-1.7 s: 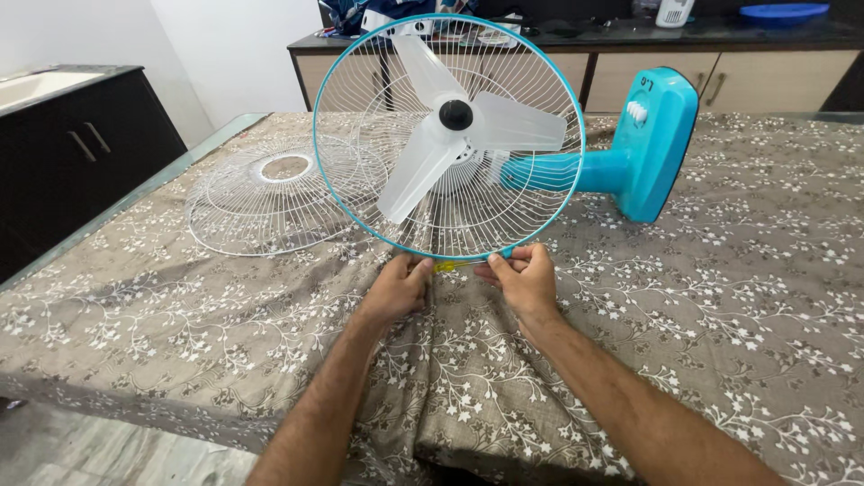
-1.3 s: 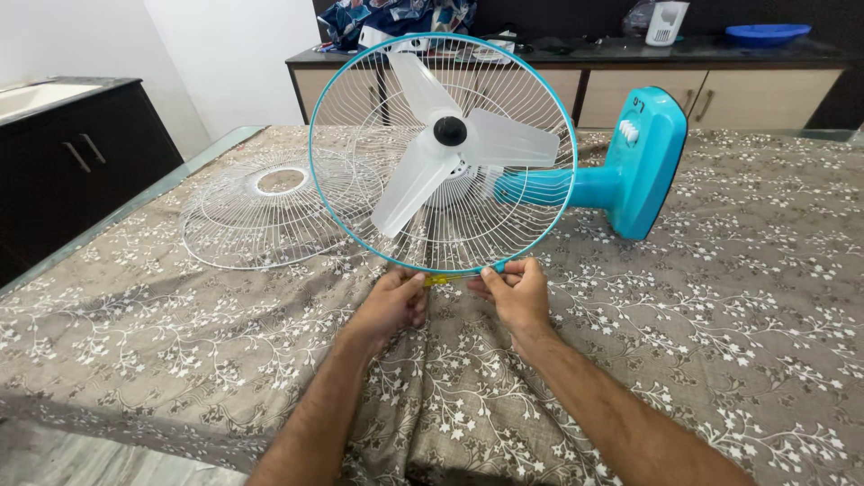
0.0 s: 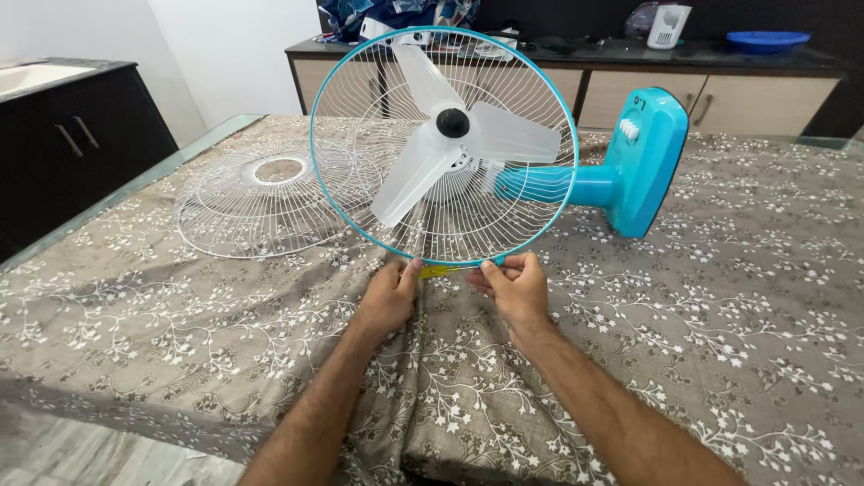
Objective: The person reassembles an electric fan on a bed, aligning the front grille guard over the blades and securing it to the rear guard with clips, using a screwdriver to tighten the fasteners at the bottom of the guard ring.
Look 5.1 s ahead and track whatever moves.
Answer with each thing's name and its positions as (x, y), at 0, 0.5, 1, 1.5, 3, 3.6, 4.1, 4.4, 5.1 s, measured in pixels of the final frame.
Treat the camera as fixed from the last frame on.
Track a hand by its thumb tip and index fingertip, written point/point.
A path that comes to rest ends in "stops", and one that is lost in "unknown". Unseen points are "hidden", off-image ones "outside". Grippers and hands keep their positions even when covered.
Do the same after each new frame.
left hand: (419, 260)/(415, 279) (421, 275)/(416, 276) (417, 273)/(420, 285) (406, 270)/(410, 273) (415, 270)/(414, 273) (413, 269)/(416, 274) (410, 264)/(415, 271) (412, 270)/(419, 275) (419, 279)/(422, 275)

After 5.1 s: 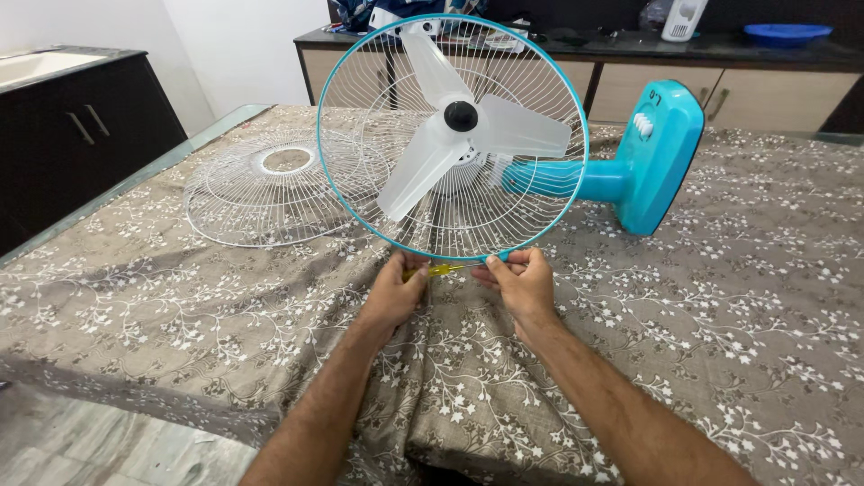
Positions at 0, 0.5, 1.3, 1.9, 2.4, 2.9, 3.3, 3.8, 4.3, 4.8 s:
left hand: (425, 272)/(428, 268) (429, 263)/(425, 259) (422, 266)/(429, 268) (414, 263)/(422, 268) (415, 264)/(421, 264) (414, 263)/(421, 264) (414, 242)/(414, 265) (416, 263)/(422, 265) (422, 271)/(427, 267) (415, 265)/(423, 261)

